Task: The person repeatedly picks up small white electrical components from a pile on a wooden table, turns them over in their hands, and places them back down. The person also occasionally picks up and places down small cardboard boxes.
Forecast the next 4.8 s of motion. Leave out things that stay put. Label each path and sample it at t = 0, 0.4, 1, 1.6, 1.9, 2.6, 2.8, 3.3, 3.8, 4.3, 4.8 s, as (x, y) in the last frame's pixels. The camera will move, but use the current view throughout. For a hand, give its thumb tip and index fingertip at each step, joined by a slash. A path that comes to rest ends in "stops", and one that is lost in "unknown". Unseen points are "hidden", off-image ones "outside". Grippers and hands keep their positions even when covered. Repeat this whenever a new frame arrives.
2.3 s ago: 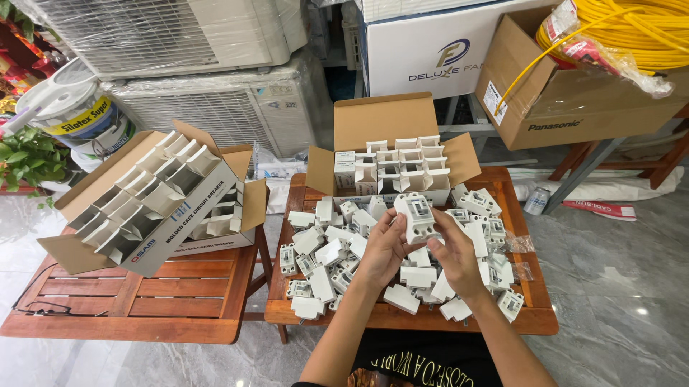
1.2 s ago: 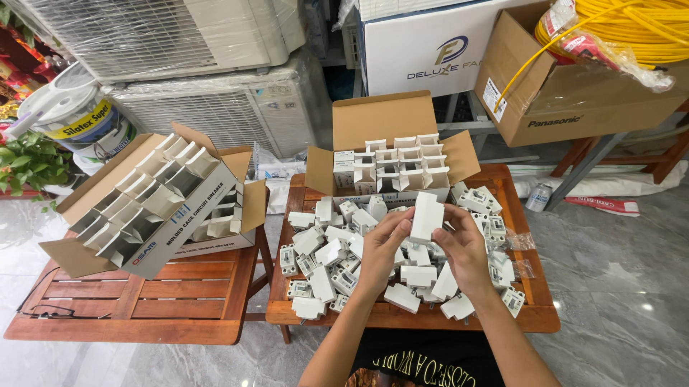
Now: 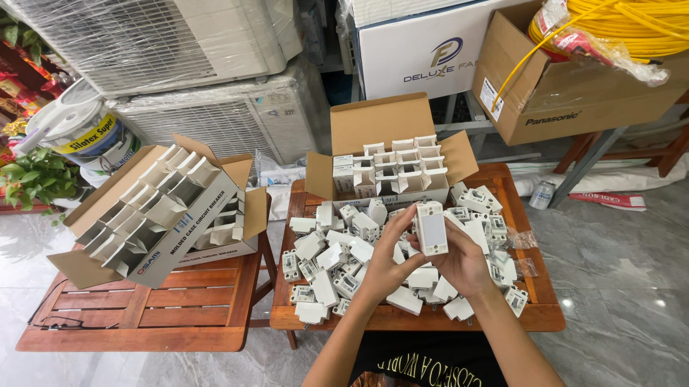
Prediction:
white circuit breaker: (432, 228) (423, 222) (424, 227) (428, 233) (433, 232) (432, 231) (430, 228) (430, 229) (429, 243) (442, 246) (426, 242)
small white printed cardboard box: (365, 190) (365, 190) (365, 190) (365, 190) (365, 190) (365, 190) (365, 190) (365, 190) (365, 190) (363, 187) (372, 229)
left hand: (432, 255)/(414, 205) (428, 249)/(405, 202) (435, 255)/(399, 200) (435, 258)/(420, 214) (431, 253)/(422, 219) (427, 256)/(417, 225) (422, 249)/(414, 218) (415, 241)/(412, 218) (409, 237)/(403, 209) (367, 190)/(370, 182) (366, 236)/(360, 218)
right hand: (445, 227)/(424, 216) (443, 230)/(432, 208) (439, 234)/(424, 211) (443, 244)/(428, 213) (448, 233)/(433, 218) (447, 226)/(431, 206) (446, 222)/(436, 198) (452, 215)/(426, 208) (430, 233)/(425, 223) (445, 241)/(443, 231) (439, 246)/(440, 231)

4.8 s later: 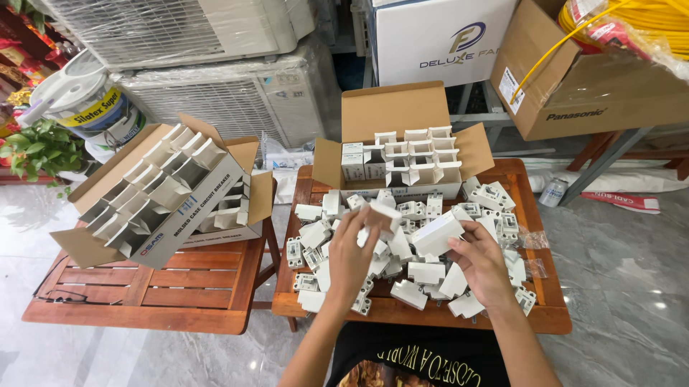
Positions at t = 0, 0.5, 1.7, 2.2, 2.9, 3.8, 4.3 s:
white circuit breaker: (437, 235) (387, 281) (386, 288) (385, 289) (384, 288) (405, 261) (417, 250)
small white printed cardboard box: (382, 219) (375, 301) (384, 296) (382, 296) (382, 296) (389, 287) (391, 282)
left hand: (375, 226)/(370, 207) (384, 303)/(378, 284) (379, 306)/(378, 285) (381, 307)/(377, 286) (387, 312)/(373, 289) (398, 305)/(379, 270) (393, 306)/(381, 262)
right hand: (451, 241)/(452, 225) (397, 288)/(401, 274) (391, 304)/(391, 287) (388, 306)/(381, 276) (381, 306)/(382, 283) (403, 263)/(407, 245) (422, 243)/(420, 230)

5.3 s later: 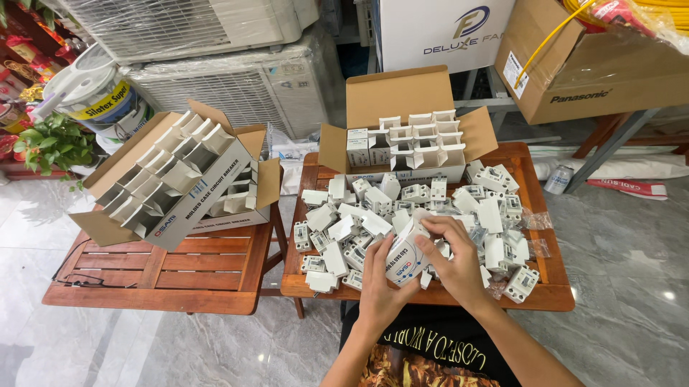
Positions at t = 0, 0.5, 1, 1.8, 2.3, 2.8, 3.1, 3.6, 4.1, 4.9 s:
white circuit breaker: (419, 229) (433, 231) (433, 240) (430, 244) (420, 249) (399, 268) (390, 277) (389, 266) (397, 294) (396, 289)
small white printed cardboard box: (406, 258) (409, 261) (415, 265) (412, 266) (407, 266) (401, 263) (392, 273) (391, 264) (398, 291) (396, 285)
small clear bag of screws: hidden hidden hidden hidden hidden hidden hidden hidden (429, 229) (404, 280)
left hand: (414, 277)/(392, 236) (418, 278)/(394, 237) (423, 283)/(402, 238) (425, 283)/(407, 239) (427, 281)/(398, 241) (404, 276)/(384, 237) (399, 290)/(389, 265) (396, 279)/(387, 260) (407, 299)/(393, 285) (402, 298)/(381, 270)
right hand: (420, 239)/(421, 224) (438, 232)/(434, 201) (441, 239)/(436, 223) (431, 251)/(435, 244) (426, 252)/(431, 256) (407, 267)/(402, 253) (415, 256)/(413, 245) (416, 231)/(421, 215) (432, 222)/(433, 222) (409, 280)/(408, 281)

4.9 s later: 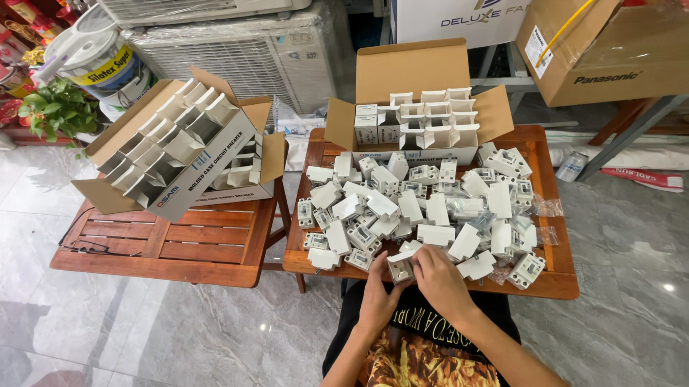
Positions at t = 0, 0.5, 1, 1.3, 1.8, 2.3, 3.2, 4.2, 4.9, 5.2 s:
small white printed cardboard box: (402, 268) (403, 266) (403, 270) (403, 270) (403, 268) (403, 269) (374, 134) (367, 145) stops
white circuit breaker: (412, 246) (412, 246) (412, 246) (412, 246) (412, 246) (412, 246) (412, 246) (412, 246) (417, 259) (419, 265)
left hand: (406, 281)/(386, 252) (404, 280)/(386, 268) (398, 278)/(387, 272) (398, 275)/(401, 265) (396, 279)/(402, 269) (399, 279)/(401, 277) (387, 170)/(368, 152) (366, 176)/(369, 165) (383, 280)/(389, 270) (408, 294)/(408, 281)
right hand: (415, 264)/(414, 265) (412, 279)/(413, 264) (409, 280)/(415, 269) (409, 275)/(402, 262) (413, 280)/(404, 270) (414, 279)/(405, 276) (376, 135)/(374, 118) (385, 162)/(382, 154) (413, 268)/(408, 251) (428, 259)/(427, 236)

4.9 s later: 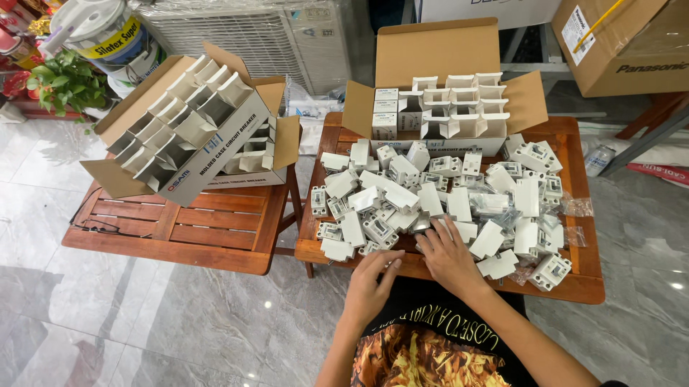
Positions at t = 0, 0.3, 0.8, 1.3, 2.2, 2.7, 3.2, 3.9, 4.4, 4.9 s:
white circuit breaker: (431, 245) (434, 249) (438, 251) (433, 237) (460, 218) (462, 217) (461, 212) (453, 210) (451, 209) (463, 209)
left hand: (396, 263)/(402, 253) (420, 279)/(420, 265) (447, 261)/(422, 234) (440, 258)/(413, 218) (443, 243)/(447, 185) (451, 252)/(449, 191) (444, 239)/(444, 177) (436, 230)/(444, 178) (439, 242)/(435, 180) (459, 239)/(439, 176)
right hand: (425, 253)/(421, 235) (441, 244)/(441, 221) (452, 241)/(451, 221) (466, 233)/(461, 219) (451, 240)/(468, 193) (475, 211)/(461, 190) (445, 237)/(448, 201) (466, 234)/(467, 195) (472, 230)/(464, 196) (475, 224)/(463, 191)

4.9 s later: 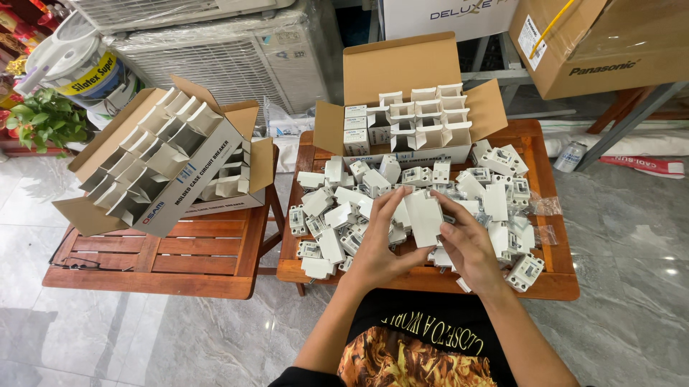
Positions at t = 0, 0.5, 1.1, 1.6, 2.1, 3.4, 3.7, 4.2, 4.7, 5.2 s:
white circuit breaker: (424, 218) (429, 222) (433, 217) (432, 222) (435, 224) (435, 216) (436, 221) (456, 228) (467, 235) (452, 251)
small white printed cardboard box: (378, 126) (378, 126) (378, 126) (378, 126) (378, 126) (378, 126) (378, 126) (381, 122) (375, 108) (396, 270)
left hand: (429, 246)/(403, 187) (431, 252)/(410, 186) (441, 248)/(406, 179) (443, 250)/(415, 184) (441, 250)/(433, 206) (440, 240)/(430, 215) (438, 245)/(434, 225) (382, 138)/(382, 130) (370, 123)/(369, 124) (396, 278)/(393, 274)
right hand: (445, 230)/(432, 199) (450, 232)/(438, 200) (454, 221)/(444, 196) (450, 226)/(432, 207) (449, 242)/(436, 206) (469, 209)/(432, 199) (452, 218)/(435, 209) (460, 227)/(449, 215) (472, 234)/(463, 223) (465, 257)/(460, 229)

